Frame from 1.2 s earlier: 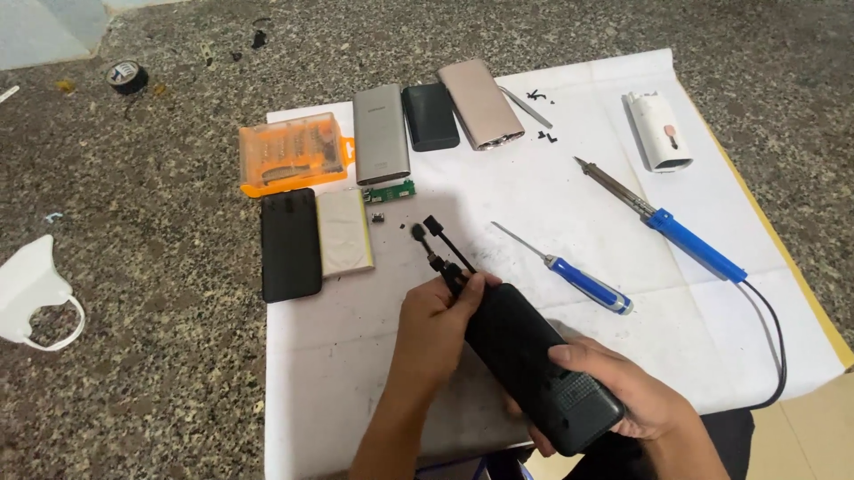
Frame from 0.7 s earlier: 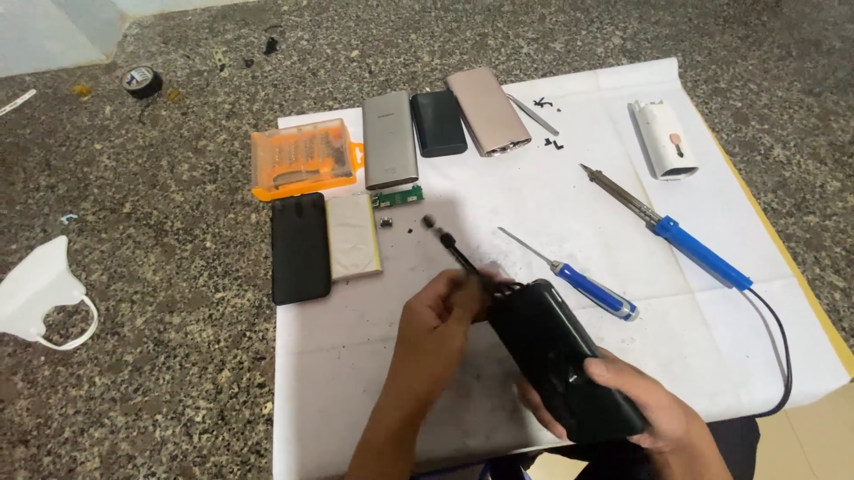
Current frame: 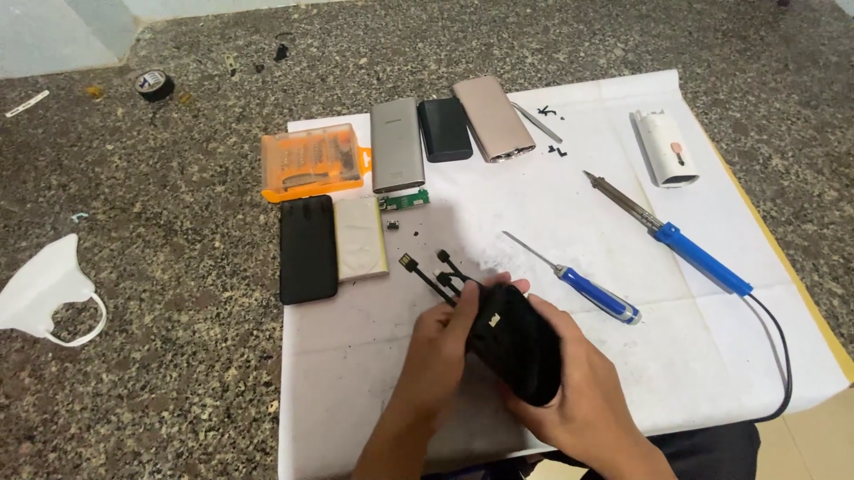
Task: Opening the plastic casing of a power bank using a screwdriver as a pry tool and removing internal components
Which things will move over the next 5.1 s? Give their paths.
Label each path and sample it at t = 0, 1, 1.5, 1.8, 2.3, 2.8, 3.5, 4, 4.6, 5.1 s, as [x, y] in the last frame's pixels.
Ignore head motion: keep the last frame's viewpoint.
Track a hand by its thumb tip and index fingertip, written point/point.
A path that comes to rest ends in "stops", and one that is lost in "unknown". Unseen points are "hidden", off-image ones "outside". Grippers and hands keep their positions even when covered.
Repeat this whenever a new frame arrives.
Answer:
black power bank with cable slots: [515, 343] [509, 337] [511, 340] [516, 343] [517, 353] [511, 358] [570, 366] stops
black multi-connector cable module: [443, 281] [433, 267] [442, 267] [447, 267] [440, 279] [434, 281] [397, 282] [446, 250] [456, 224] [456, 218]
left hand: [473, 283]/[514, 282] [459, 273]/[495, 278] [466, 268]/[497, 282] [469, 269]/[502, 282] [481, 267]/[530, 279] [477, 283]/[459, 328] [436, 277]/[419, 335] [482, 270]/[462, 242] [469, 263]/[440, 212] [469, 257]/[461, 235]
right hand: [510, 390]/[533, 296] [506, 374]/[525, 296] [492, 367]/[527, 297] [491, 370]/[533, 302] [499, 393]/[535, 305] [502, 385]/[528, 309] [537, 399]/[583, 309] [534, 397]/[584, 310] [538, 397]/[587, 311] [532, 396]/[590, 313]

